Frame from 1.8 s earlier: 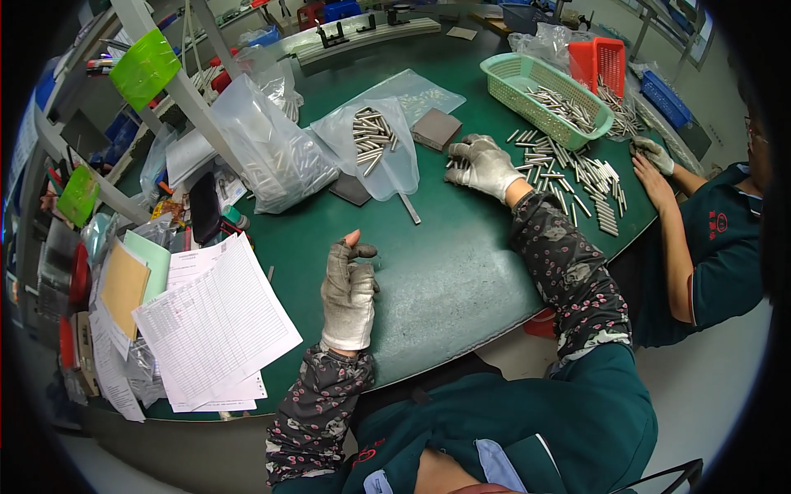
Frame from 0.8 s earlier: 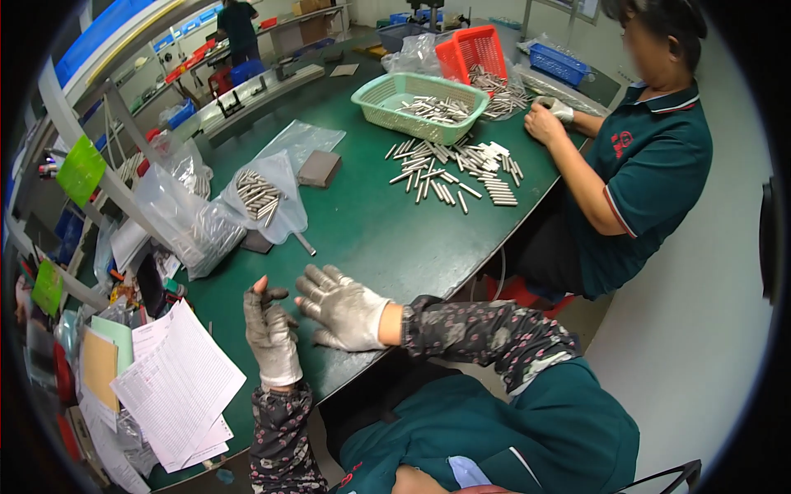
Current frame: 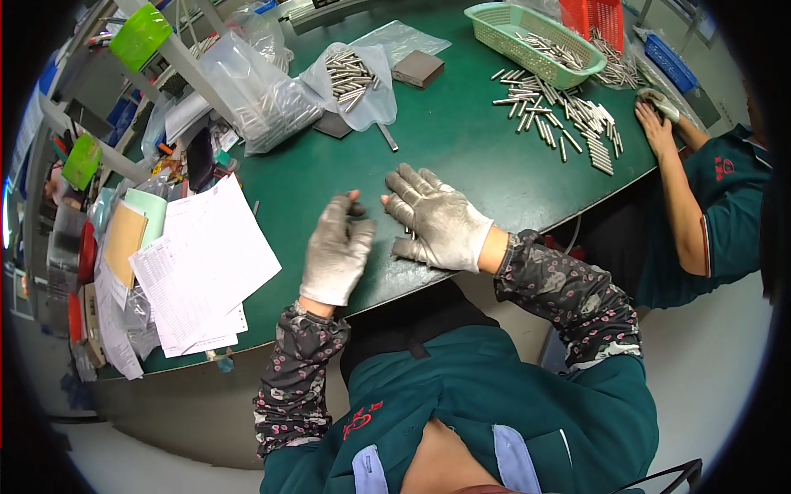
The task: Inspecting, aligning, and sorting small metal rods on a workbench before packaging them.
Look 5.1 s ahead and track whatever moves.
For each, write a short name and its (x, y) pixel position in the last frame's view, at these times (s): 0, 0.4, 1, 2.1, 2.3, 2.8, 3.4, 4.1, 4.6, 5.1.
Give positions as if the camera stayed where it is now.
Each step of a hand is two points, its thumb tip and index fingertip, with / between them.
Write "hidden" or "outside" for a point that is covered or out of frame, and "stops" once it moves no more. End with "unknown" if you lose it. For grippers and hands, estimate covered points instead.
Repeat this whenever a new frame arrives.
bunch of metal rods: (410, 230) (423, 211) (420, 215) (412, 221) (413, 212) (405, 217) (405, 223) (406, 219) (404, 210) (410, 220)
metal rod: hidden hidden hidden hidden hidden hidden hidden (396, 223) (390, 201) (387, 176)
left hand: (368, 223)/(352, 193) (421, 252)/(405, 180) (421, 237)/(411, 181) (398, 242)/(390, 201) (388, 232)/(385, 201) (381, 221)/(389, 202) (390, 229)/(375, 208) (385, 244)/(368, 241) (377, 217)/(366, 201) (391, 192)/(399, 191)
right hand: (400, 246)/(392, 191) (455, 235)/(446, 211) (459, 223)/(446, 218) (450, 225)/(429, 218) (454, 206)/(447, 192) (423, 240)/(414, 199) (409, 243)/(392, 204) (411, 244)/(396, 197) (396, 231)/(388, 188) (385, 213)/(375, 162)

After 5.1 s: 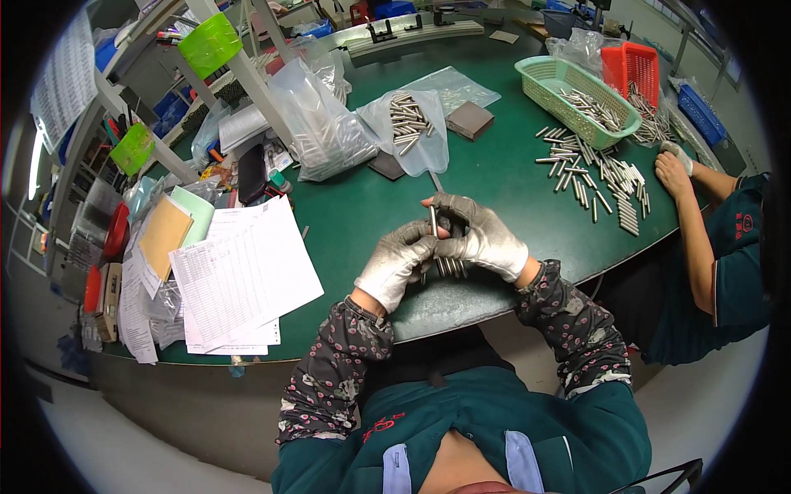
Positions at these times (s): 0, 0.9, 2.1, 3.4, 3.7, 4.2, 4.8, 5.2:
bunch of metal rods: (449, 266) (449, 266) (445, 262) hidden (435, 282) (439, 278) stops
metal rod: (434, 221) (428, 229) (419, 260) hidden hidden hidden hidden hidden
left hand: (435, 236)/(443, 235) (429, 241)/(434, 238) (420, 278)/(403, 251) (472, 328)/(481, 257) (428, 326)/(445, 264) (433, 327)/(452, 263) (435, 321)/(458, 266) (433, 317)/(461, 262)
right hand: (429, 255)/(424, 206) (445, 185)/(442, 195) (468, 287)/(455, 235) (490, 244)/(485, 232) (509, 239)/(499, 232) (512, 234)/(501, 231) (533, 208)/(550, 198) (566, 185)/(570, 176)

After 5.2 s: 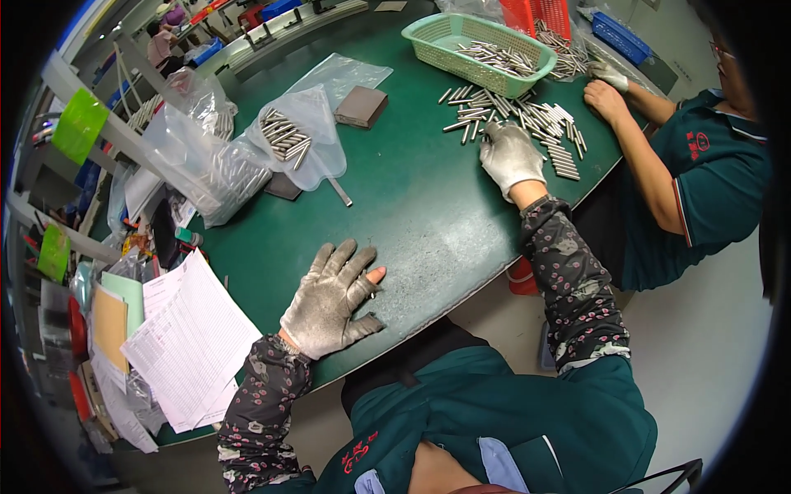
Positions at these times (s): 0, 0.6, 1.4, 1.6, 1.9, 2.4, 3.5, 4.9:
bunch of metal rods: (372, 293) (372, 279) (382, 273) (382, 274) (387, 272) (389, 272) (397, 269) (361, 271)
bunch of metal rods: (504, 142) (392, 274) (407, 265) (407, 265) (409, 264) (408, 263) (405, 265) (390, 268)
left hand: (378, 328)/(387, 265) (382, 317)/(376, 246) (398, 296)/(379, 245) (401, 295)/(380, 244) (406, 289)/(387, 244) (407, 290)/(388, 246) (413, 286)/(396, 249) (339, 230)/(317, 199)
right hand: (485, 145)/(488, 134) (408, 264)/(397, 245) (431, 284)/(420, 228) (434, 285)/(421, 239) (426, 283)/(419, 243) (437, 259)/(429, 241) (427, 252)/(442, 248) (436, 272)/(447, 256)

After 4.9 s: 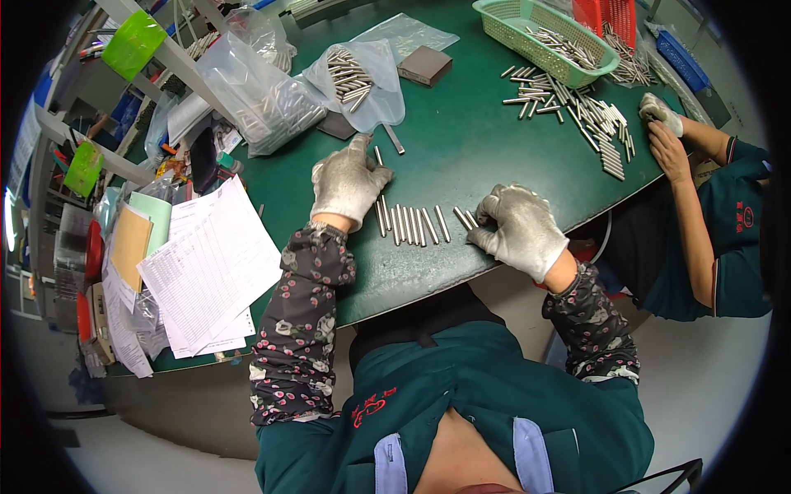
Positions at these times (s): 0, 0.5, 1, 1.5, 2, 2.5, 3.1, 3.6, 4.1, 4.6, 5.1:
bunch of metal rods: (400, 224) (417, 226) (405, 226) (411, 225) (415, 226) (418, 226) (432, 228) (448, 228) (432, 222) (421, 218) (420, 226)
metal rod: hidden hidden hidden (430, 233) (477, 190) (456, 228) hidden hidden hidden hidden hidden
left hand: (386, 178)/(368, 146) (411, 255)/(399, 202) (398, 253)/(373, 191) (396, 254)/(382, 207) (407, 260)/(388, 212) (410, 258)/(393, 202) (430, 252)/(417, 207) (462, 255)/(445, 200) (453, 250)/(445, 202) (450, 242)/(440, 193) (438, 231)/(436, 193)
right hand: (475, 236)/(488, 224) (444, 251)/(446, 201) (427, 244)/(425, 212) (454, 223)/(449, 202) (490, 203)/(493, 199) (455, 216)/(453, 198) (444, 203)/(440, 197) (454, 197)/(446, 191) (464, 213)/(451, 191) (431, 221)/(423, 198) (427, 212)/(424, 200)

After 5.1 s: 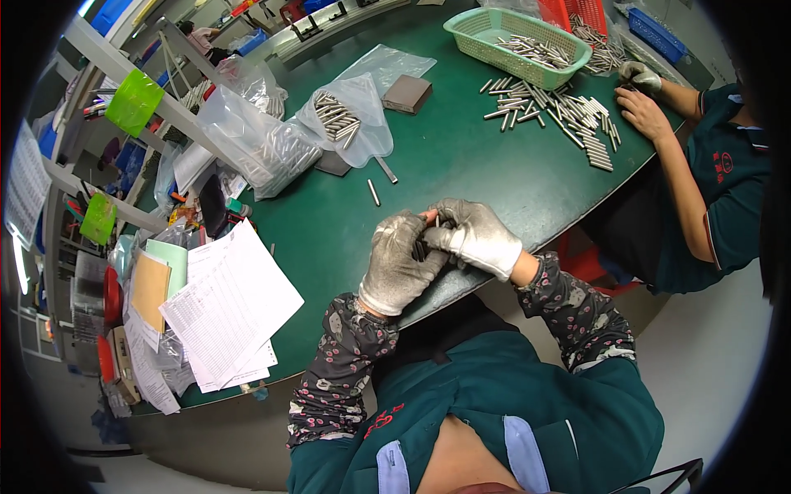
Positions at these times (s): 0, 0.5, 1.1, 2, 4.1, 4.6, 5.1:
bunch of metal rods: (421, 247) (412, 244) (432, 251) (441, 249) (424, 267) (429, 252) (425, 253)
left hand: (437, 250)/(431, 215) (431, 245)/(419, 211) (421, 238)/(411, 231) (418, 240)/(411, 238) (428, 291)/(409, 253) (430, 275)/(412, 245) (436, 277)/(417, 234)
right hand: (424, 234)/(421, 222) (422, 229)/(422, 220) (421, 223)/(427, 208) (429, 206)/(430, 202) (439, 283)/(429, 241) (416, 277)/(412, 247) (413, 267)/(404, 255)

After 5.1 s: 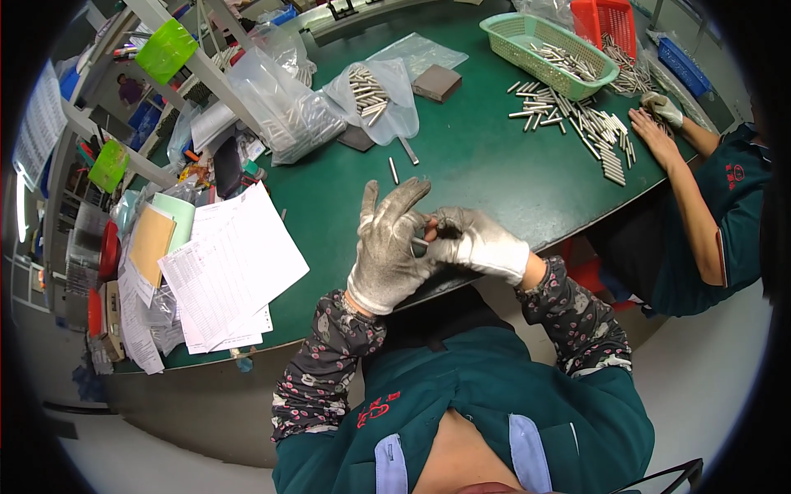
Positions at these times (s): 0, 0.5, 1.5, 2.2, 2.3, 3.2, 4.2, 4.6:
bunch of metal rods: (436, 235) (423, 250) hidden hidden hidden (435, 260) stops
bunch of metal rods: (538, 115) (538, 115) (521, 141) (492, 212) (492, 212) (488, 213) (493, 207) (492, 215)
left hand: (444, 260)/(433, 213) (420, 284)/(398, 214) unknown
right hand: (425, 246)/(416, 235) (463, 235)/(459, 224) (502, 169)/(508, 142) (525, 210)/(521, 190) (521, 219)/(511, 200) (513, 235)/(504, 221) (515, 224)/(520, 213) (503, 225)/(489, 199)

